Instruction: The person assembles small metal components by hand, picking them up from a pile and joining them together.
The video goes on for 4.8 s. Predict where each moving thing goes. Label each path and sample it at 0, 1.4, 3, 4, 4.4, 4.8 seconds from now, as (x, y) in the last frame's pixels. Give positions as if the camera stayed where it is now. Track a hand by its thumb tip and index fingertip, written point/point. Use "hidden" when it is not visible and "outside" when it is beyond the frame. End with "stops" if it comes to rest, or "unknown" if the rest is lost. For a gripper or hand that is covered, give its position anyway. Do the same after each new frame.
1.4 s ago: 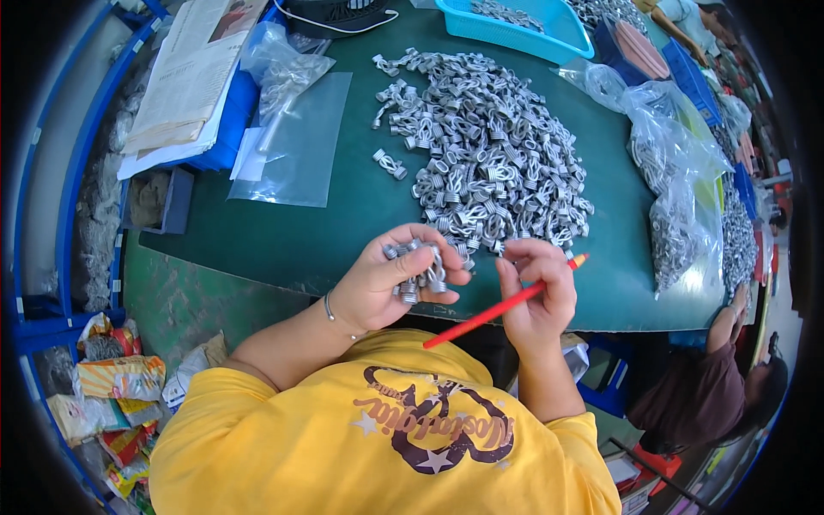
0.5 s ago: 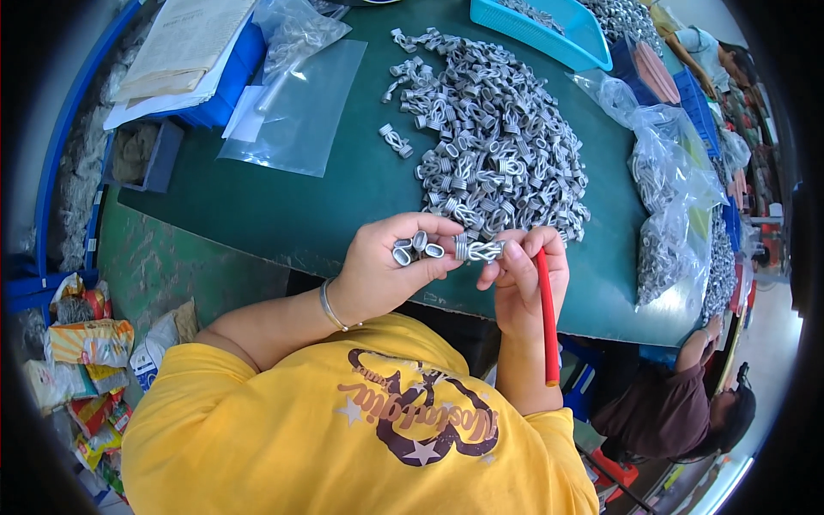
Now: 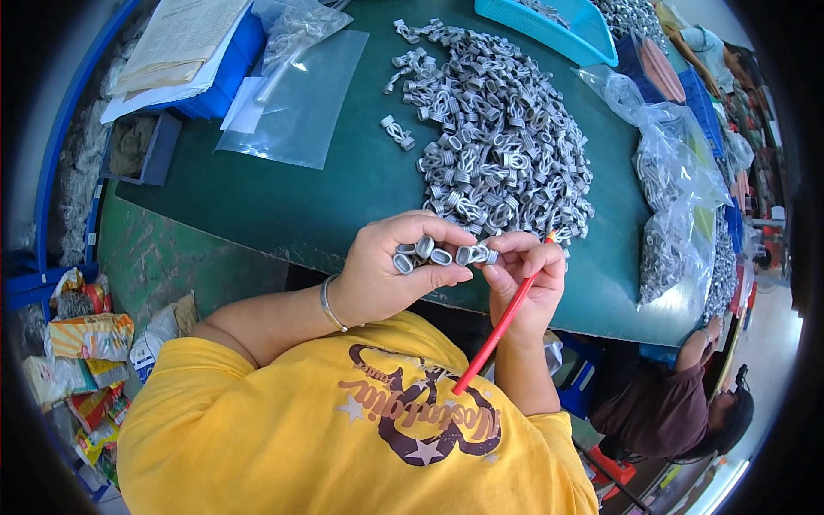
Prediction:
red pencil: (507, 315) (513, 313) (485, 290) (479, 323) (438, 299) (616, 376)
first bunch of silver metal parts: (420, 254) (411, 259) (392, 233) (413, 260) (526, 300) (599, 325)
silver knot-shaped metal part: (476, 255) (464, 266) (459, 243) (455, 265) (426, 229) (620, 299)
left hand: (462, 276)/(464, 242) (451, 278)/(461, 250) (425, 252)/(429, 223) (431, 234)/(456, 231) (384, 186)/(478, 232) (442, 220)/(454, 205)
right hand: (488, 270)/(524, 267) (486, 261)/(509, 261) (464, 254)/(500, 265) (445, 286)/(489, 297) (423, 263)/(433, 243) (611, 315)/(618, 315)

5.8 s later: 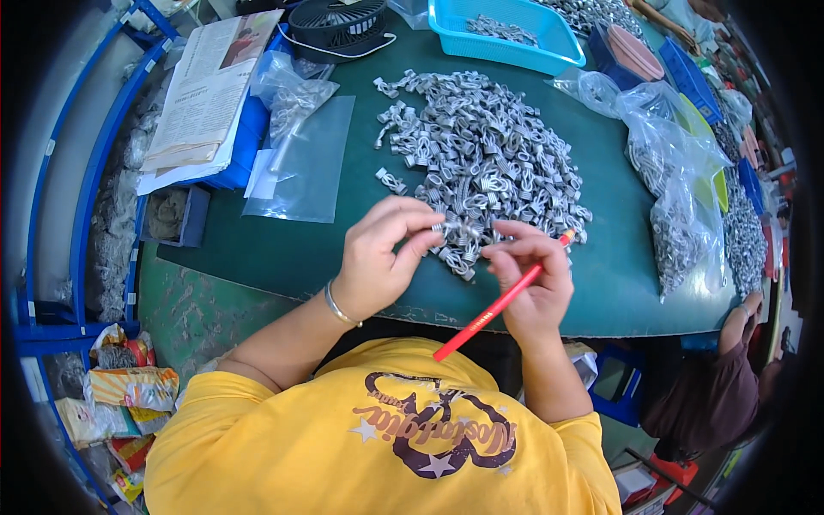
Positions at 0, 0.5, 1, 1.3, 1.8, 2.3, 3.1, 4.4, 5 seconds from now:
red pencil: (505, 299) (498, 313) (499, 316) (486, 310) (495, 289) (511, 315) (500, 289) (492, 308) (496, 329)
silver knot-shaped metal part: (456, 229) (457, 263) (468, 271) (418, 281) (410, 259) (408, 266) (399, 279) hidden hidden
silver knot-shaped metal part: hidden hidden hidden hidden (484, 227) (456, 269) (424, 258) hidden hidden
left hand: (427, 232)/(434, 219) (437, 271)/(442, 246) (444, 282)/(450, 259) (420, 243)/(444, 259) (380, 216)/(425, 231) (445, 281)/(446, 256) (409, 241)/(420, 234) (446, 287)/(439, 258) (438, 283)/(436, 264)
right hand: (496, 258)/(513, 250) (479, 271)/(502, 270) (476, 287)/(518, 289) (473, 269)/(495, 283) (489, 247)/(509, 258) (482, 270)/(505, 269) (493, 254)/(511, 266) (472, 277)/(499, 276) (471, 296)/(513, 300)

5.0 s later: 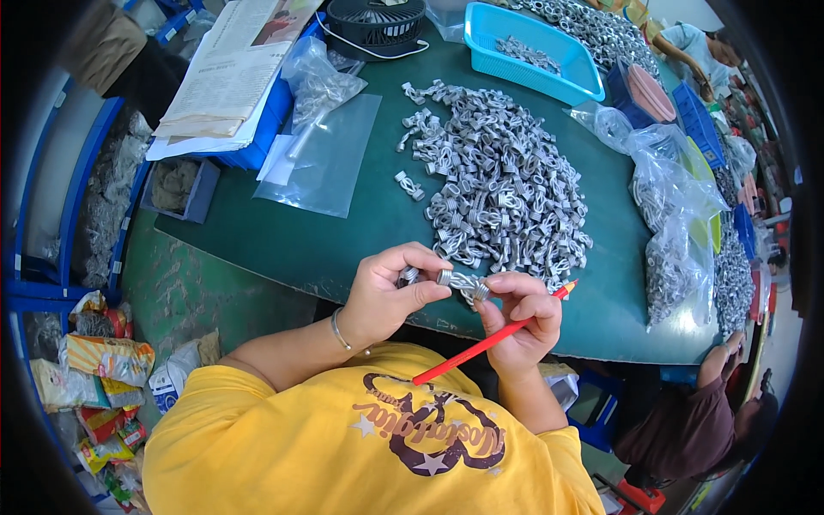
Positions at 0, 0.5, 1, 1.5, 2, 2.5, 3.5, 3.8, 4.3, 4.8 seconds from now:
red pencil: (496, 337) (482, 322) (472, 309) (483, 280) (505, 298) (497, 295) (510, 331) (521, 343) (504, 344) (497, 359)
silver knot-shaped metal part: (409, 185) (409, 185) (425, 208) (443, 236) (453, 249) (462, 248) hidden hidden hidden hidden
second bunch of silver metal parts: (408, 277) (381, 242) (390, 230) (398, 218) (406, 246) (405, 249) (424, 288) (437, 294) (433, 297) (421, 300)
silver knot-shaped metal part: hidden hidden hidden hidden hidden hidden (484, 291) (477, 298) (473, 303) (442, 280)
left hand: (443, 288)/(445, 270) (414, 243)/(408, 239) (417, 209)/(417, 199) (432, 218)/(436, 217) (441, 260)/(442, 236) (445, 263)/(443, 241) (452, 301)/(451, 283) (461, 310)/(464, 284) (463, 312)/(464, 293) (447, 279)/(448, 274)
right hand: (475, 303)/(514, 311) (473, 308)/(494, 306) (466, 284)/(482, 285) (459, 251)/(486, 246) (480, 256)/(500, 253) (471, 265)/(514, 262) (506, 291)/(525, 303) (508, 285)/(523, 296) (486, 306)/(511, 306) (485, 309)/(515, 315)

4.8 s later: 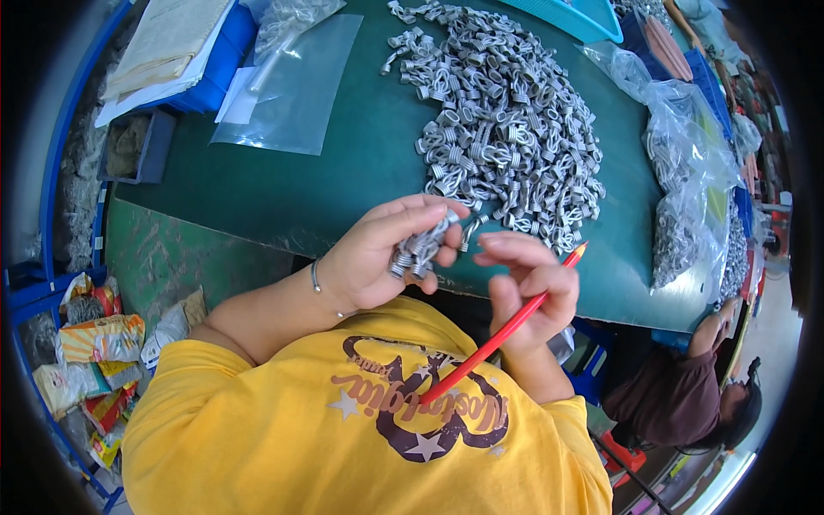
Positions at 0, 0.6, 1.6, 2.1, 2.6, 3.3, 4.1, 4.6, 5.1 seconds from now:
red pencil: (506, 330) (513, 294) (512, 304) (503, 319) (516, 249) (527, 301) (502, 280) (486, 315) (525, 183)
second bunch of silver metal parts: (415, 255) (403, 221) (418, 240) (415, 242) (405, 228) (419, 237) (419, 239) (426, 250) (404, 199)
silver knot-shaped metal part: hidden (489, 231) (487, 244) (433, 250) hidden hidden hidden hidden hidden
silver knot-shaped metal part: hidden hidden hidden hidden hidden (475, 242) (477, 239) (453, 226) (384, 150)
left hand: (446, 229)/(447, 223) (442, 237)/(440, 217) (458, 256)/(457, 233) (438, 221)/(454, 211) (449, 246)/(443, 237) (452, 256)/(453, 231) (460, 264)/(458, 228) (437, 199)/(466, 211) (435, 204)/(438, 193)
right hand: (492, 268)/(528, 277) (503, 247)/(528, 253) (499, 263)/(541, 267) (478, 261)/(516, 275) (518, 218)/(536, 227) (505, 257)/(534, 242) (487, 255)/(530, 251) (462, 271)/(508, 288) (516, 157)/(541, 163)

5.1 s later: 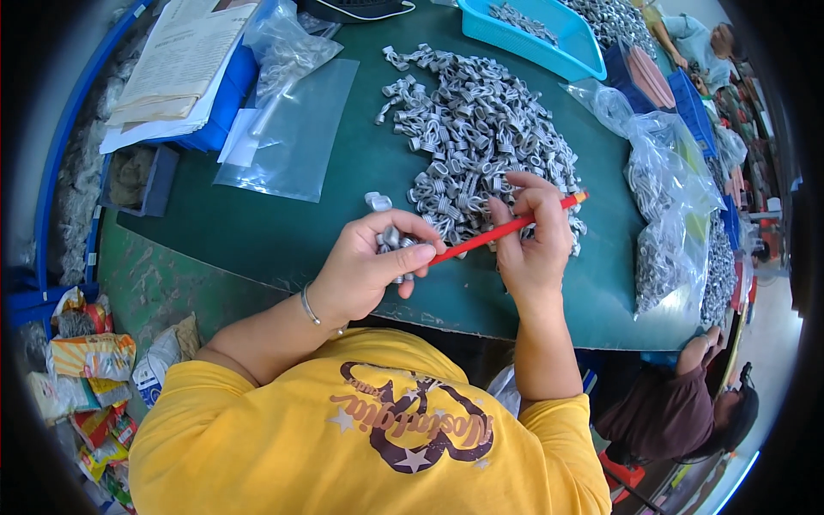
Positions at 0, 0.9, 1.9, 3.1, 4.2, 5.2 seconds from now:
red pencil: (507, 228) (541, 232) (497, 309) (640, 323) (515, 325) (520, 306)
second bunch of silver metal parts: (395, 247) hidden (418, 250) (596, 297) hidden hidden
silver knot-shaped metal part: (377, 202) (363, 164) hidden hidden hidden hidden
silver knot-shaped metal part: hidden (536, 200) (472, 256) hidden hidden hidden
left hand: (424, 252)/(426, 242) (365, 177)/(355, 157) (459, 267)/(460, 241) (495, 212)/(502, 186) (442, 258)/(448, 222) (432, 193)/(441, 181)
right hand: (499, 204)/(522, 209) (551, 198)/(565, 210) (484, 265)/(515, 260) (623, 276)/(621, 264) (525, 291)/(535, 303) (517, 256)/(534, 262)

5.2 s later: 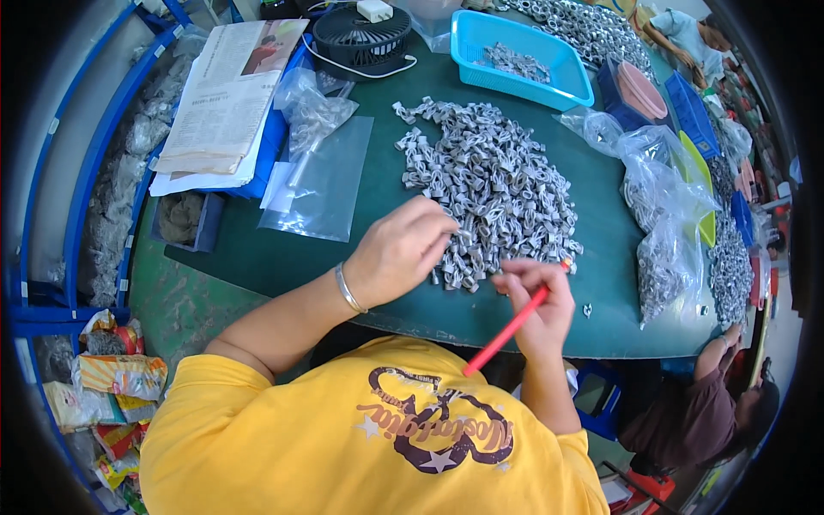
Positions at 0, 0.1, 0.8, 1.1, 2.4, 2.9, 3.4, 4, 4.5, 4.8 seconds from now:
red pencil: (518, 319) (497, 311) (489, 304) (502, 301) (513, 287) (497, 295) (489, 236) (510, 272) (523, 269) (508, 277)
silver knot-shaped metal part: hidden (470, 250) (467, 262) (479, 261) (442, 238) (443, 217) (420, 217) (430, 228) stops
silver knot-shaped metal part: hidden hidden hidden hidden (481, 246) (467, 235) (437, 212) hidden hidden hidden
left hand: (438, 230)/(444, 221) (446, 244)/(456, 234) (449, 271)/(458, 244) (453, 265)/(458, 247) (472, 254)/(470, 233) (453, 222)/(466, 212) (424, 192)/(445, 189) (465, 248)/(463, 226) (459, 233)/(459, 225) (465, 243)/(466, 221)
right hand: (513, 277)/(528, 282) (496, 263)/(509, 263) (477, 272)/(506, 271) (486, 278)/(530, 273) (495, 249)/(519, 247) (482, 262)/(512, 272) (487, 228)/(502, 224) (505, 221)/(523, 224) (507, 224)/(520, 227) (493, 240)/(520, 239)

